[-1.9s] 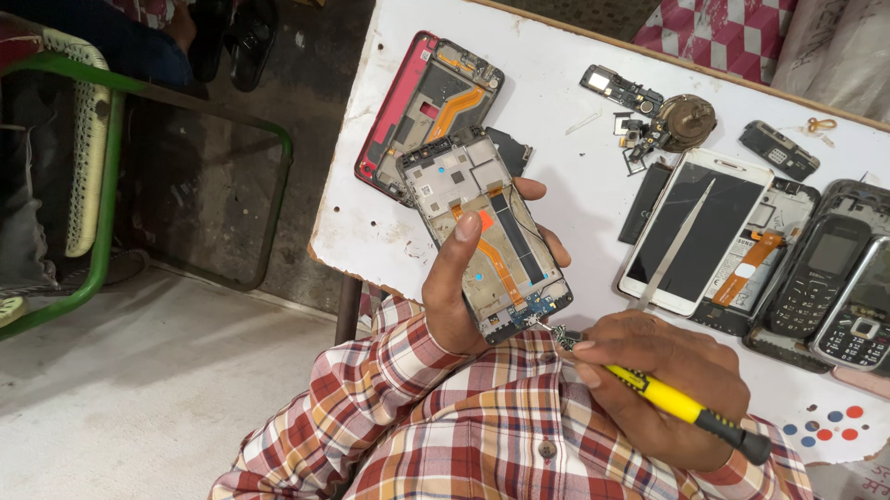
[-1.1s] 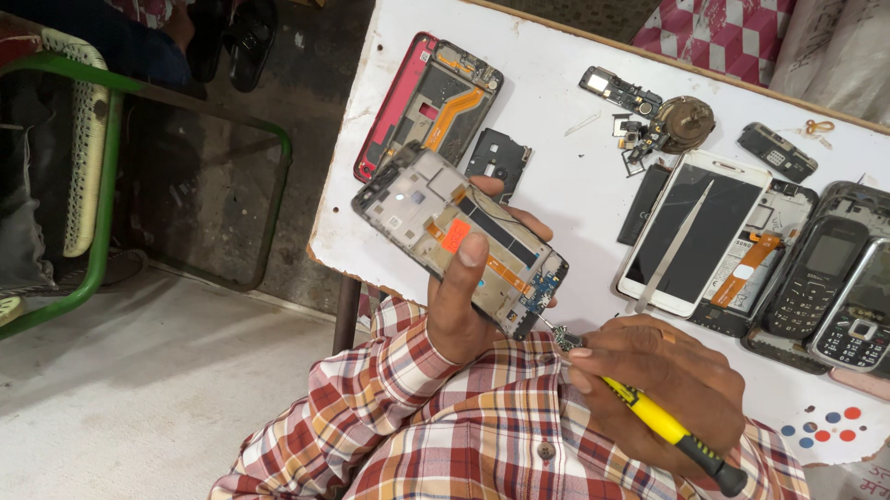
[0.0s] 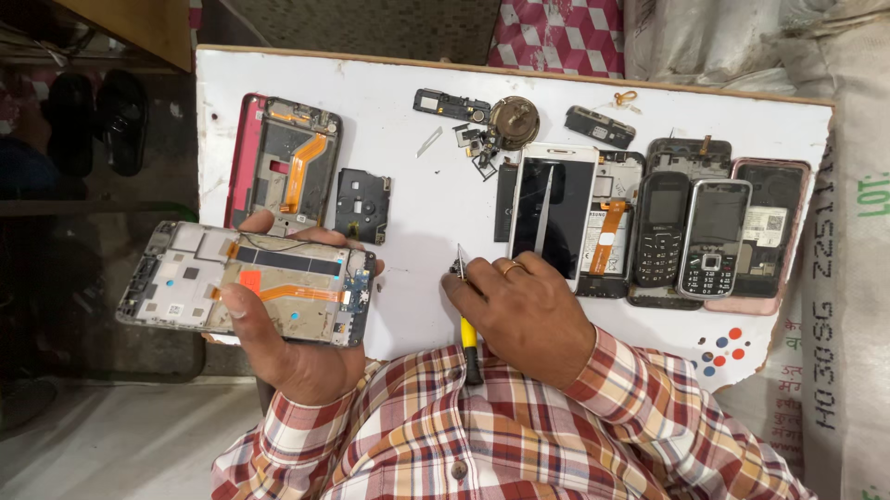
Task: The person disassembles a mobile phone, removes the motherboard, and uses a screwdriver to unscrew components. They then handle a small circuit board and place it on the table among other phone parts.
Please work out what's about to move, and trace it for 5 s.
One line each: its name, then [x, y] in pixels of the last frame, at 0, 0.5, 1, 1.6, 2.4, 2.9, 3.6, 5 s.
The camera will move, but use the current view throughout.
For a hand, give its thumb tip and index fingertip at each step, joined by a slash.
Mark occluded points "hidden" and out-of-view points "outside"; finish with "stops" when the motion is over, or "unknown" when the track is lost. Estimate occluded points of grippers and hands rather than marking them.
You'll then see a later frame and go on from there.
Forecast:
grey phone chassis with orange sticker: [248, 283] [281, 280] [294, 299] [311, 293] [327, 303] [343, 298] [358, 296] [337, 278]
yellow and black screwdriver: [467, 319] [429, 353] [429, 353] [429, 353] [429, 353] [429, 353] [429, 353] [449, 327]
metal tweezers: [542, 219] [542, 219] [568, 218] [596, 321] [537, 365] [515, 343] [538, 343] hidden
small blue circuit board: [357, 289] [373, 301] [393, 325] [387, 335] [417, 335] [423, 340] [416, 360] [396, 348]
thin black antenna wire: [285, 247] [304, 256] [323, 265] [343, 266] [360, 277] [378, 277] [392, 279] [375, 266]
left hand: [224, 292]/[266, 216] [239, 283]/[299, 210] [320, 302]/[318, 217] [319, 296]/[335, 212] [373, 320]/[351, 229] [381, 320]/[370, 229] [332, 284]/[406, 236] [279, 275]/[381, 215]
right hand: [482, 303]/[457, 280] [539, 247]/[564, 238] [578, 238]/[573, 224] [621, 325]/[594, 292] [499, 357]/[503, 337] [491, 345]/[489, 336] [498, 350]/[501, 329] [482, 343]/[458, 328]

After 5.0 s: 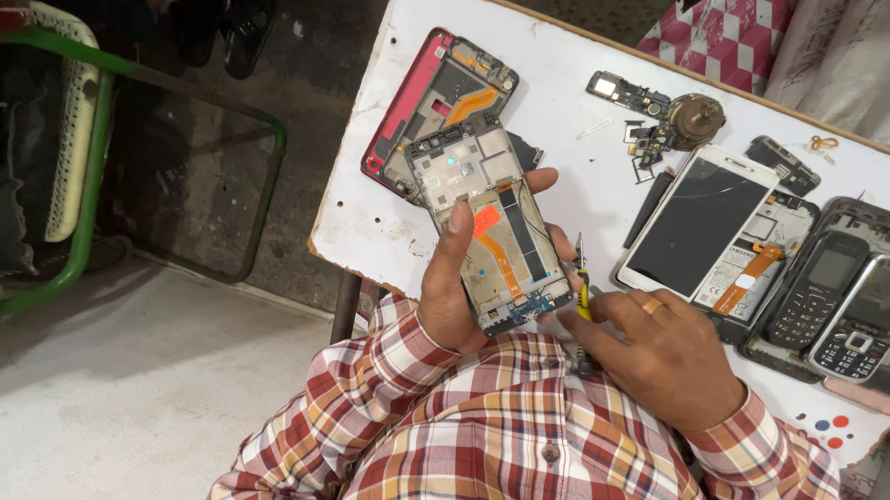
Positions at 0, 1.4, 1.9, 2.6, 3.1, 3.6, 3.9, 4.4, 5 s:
grey phone chassis with orange sticker: [491, 224] [486, 239] [485, 239] [526, 253] [478, 222] [471, 220] [490, 228] [504, 234] [493, 225]
yellow and black screwdriver: [583, 306] [675, 378] [678, 382] [664, 386] [607, 240] [569, 218] stops
small blue circuit board: [530, 308] [547, 318] [547, 316] [526, 298] [515, 289] [520, 288] [525, 307] [529, 310] [537, 303]
thin black antenna wire: [534, 222] [541, 239] [542, 239] [523, 222] [513, 213] [506, 208] [528, 220] hidden hidden
left hand: [449, 202]/[546, 175] [483, 297]/[557, 194] [481, 294]/[555, 193] [519, 276]/[568, 213] [418, 191]/[518, 177] [423, 194]/[510, 169] [459, 196]/[537, 185] [483, 195]/[548, 200] [496, 210]/[523, 189]
right hand: [588, 335]/[570, 312] [674, 380]/[675, 350] [677, 381]/[677, 353] [633, 381]/[651, 345] [611, 270]/[602, 246] [569, 300]/[573, 274] [562, 327]/[550, 311] [570, 330]/[548, 308] [556, 318]/[557, 298]

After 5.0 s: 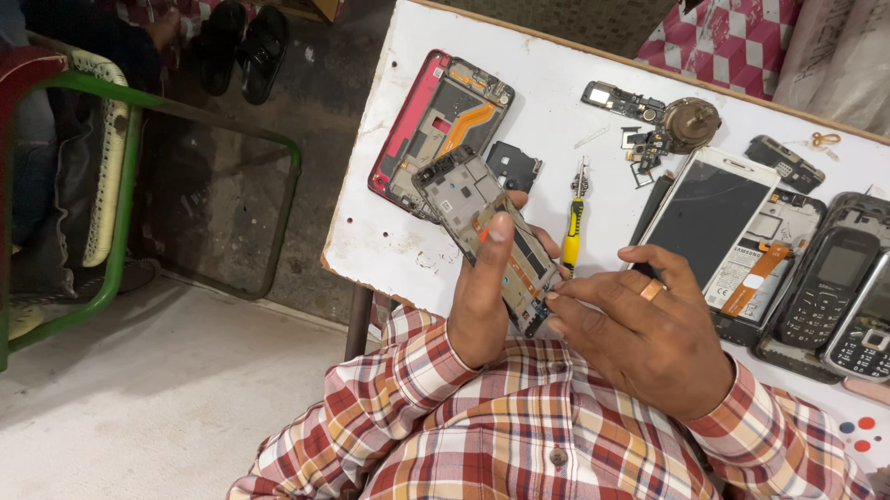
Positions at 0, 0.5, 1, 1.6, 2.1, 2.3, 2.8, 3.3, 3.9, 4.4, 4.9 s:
grey phone chassis with orange sticker: [494, 236] [490, 235] [500, 243] [503, 244] [509, 246] [511, 251] [510, 260] [541, 274] [555, 304] [539, 285] [547, 307]
small blue circuit board: [540, 311] [540, 313] [568, 301] [619, 289] [649, 280] [652, 281] [640, 282] [645, 269] [659, 273] [689, 282] [658, 337]
thin black antenna wire: hidden hidden hidden [572, 275] [583, 268] [587, 273] [576, 237] [599, 262] hidden hidden [626, 251]
left hand: [494, 222]/[523, 200] [510, 234]/[519, 203] [495, 228]/[531, 205] [512, 230]/[544, 193] [527, 255]/[537, 229] [529, 261]/[540, 240] [534, 276]/[545, 199] [566, 295]/[601, 241] [587, 339]/[616, 283] [577, 328]/[599, 271] [577, 354]/[613, 309]
right hand: [560, 326]/[559, 307] [551, 324]/[554, 309] [578, 308]/[577, 306] [651, 288]/[632, 283] [685, 286]/[663, 278] [684, 289]/[667, 278] [671, 299]/[667, 285] [679, 287]/[663, 274] [694, 284]/[676, 268] [668, 290]/[661, 277] [673, 326]/[671, 310]

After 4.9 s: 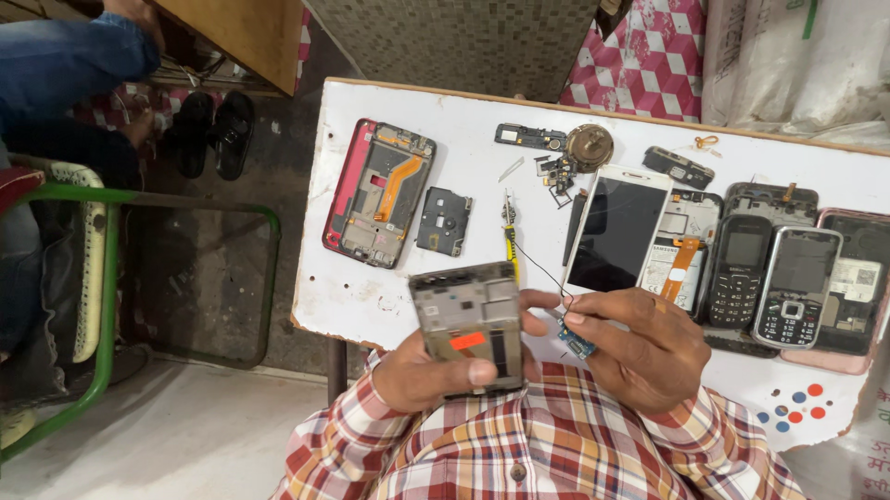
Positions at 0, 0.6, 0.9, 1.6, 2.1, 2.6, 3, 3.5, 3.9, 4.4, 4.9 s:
grey phone chassis with orange sticker: [469, 328] [467, 314] [464, 302] [423, 274] [415, 265] [447, 274] [455, 261] stops
small blue circuit board: [576, 339] [554, 315] [538, 313] [587, 191] [561, 166] [522, 285] [526, 265] [503, 246] [502, 248] stops
thin black antenna wire: [537, 265] [523, 274] [524, 265] hidden hidden hidden hidden [544, 214] stops
left hand: [487, 367]/[531, 319] [481, 343]/[535, 295] [470, 327]/[524, 278] [401, 255]/[463, 221] [369, 241]/[454, 223] [435, 255]/[461, 237] [468, 275]/[481, 246] [479, 255]/[489, 255] [478, 257]/[481, 256] stops
right hand: [592, 326]/[577, 313] [567, 312]/[556, 290] [552, 320]/[540, 289] [602, 197]/[592, 169] [579, 160]/[574, 142] [545, 283]/[542, 273] [554, 268]/[551, 256] [537, 250]/[530, 244] [543, 243]/[526, 242] [545, 247]/[526, 242] [543, 251]/[529, 242]

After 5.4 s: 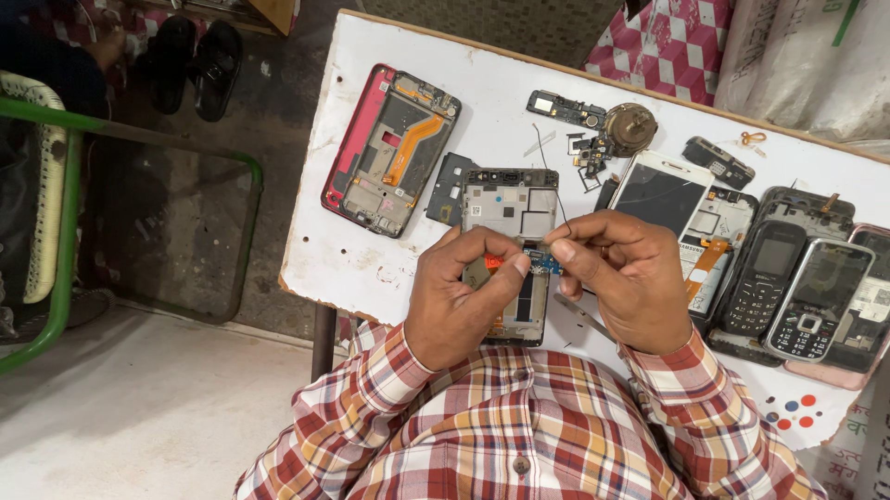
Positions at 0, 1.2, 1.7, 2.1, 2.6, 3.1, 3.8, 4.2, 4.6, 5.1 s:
thin black antenna wire: [556, 194] [568, 179] [559, 178] [542, 199] [607, 224] [609, 223] [604, 222] [604, 225] [601, 218] [592, 210]
right hand: [565, 248]/[556, 240] [566, 261]/[561, 252] [567, 250]/[561, 238] [567, 257]/[559, 249] [597, 246]/[596, 238] [585, 269]/[597, 257] [571, 269]/[583, 256] [567, 264]/[577, 252] [566, 259]/[576, 249] [584, 242]/[622, 208]

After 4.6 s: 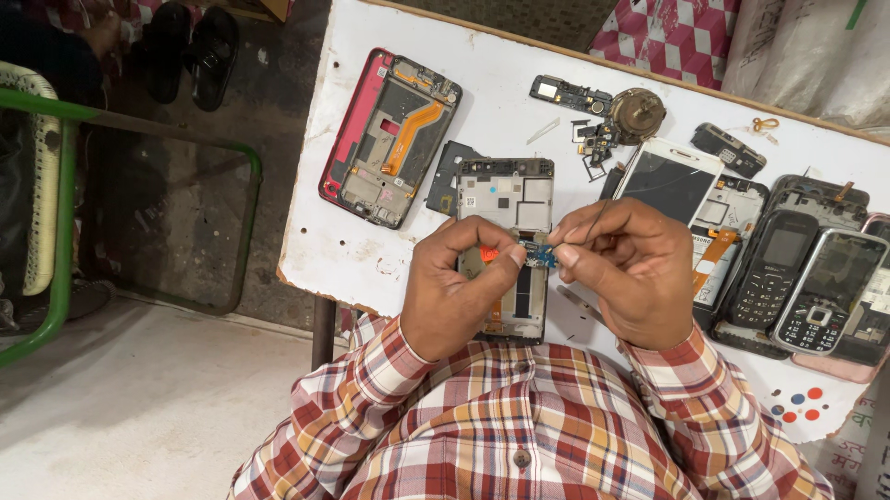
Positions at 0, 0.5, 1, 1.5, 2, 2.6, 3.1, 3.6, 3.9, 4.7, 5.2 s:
small blue circuit board: [540, 256] [530, 252] [531, 254] [532, 264] [526, 248] stops
thin black antenna wire: [605, 208] [595, 200] [574, 212] [554, 224] [576, 218] [604, 212] [597, 213] [577, 211] [595, 217] [577, 194] [587, 207]
left hand: [518, 253]/[513, 256] [507, 251]/[502, 254] [506, 256]/[502, 257] [511, 268]/[500, 268] [517, 262]/[513, 256] stops
right hand: [568, 251]/[579, 241] [587, 234]/[626, 198] [578, 245]/[574, 230] [555, 260]/[551, 258] [572, 243]/[562, 235] [584, 243]/[585, 231] [574, 245]/[575, 236] [568, 246]/[573, 217] [572, 244]/[574, 226] [576, 241]/[578, 221] [567, 239]/[565, 218]

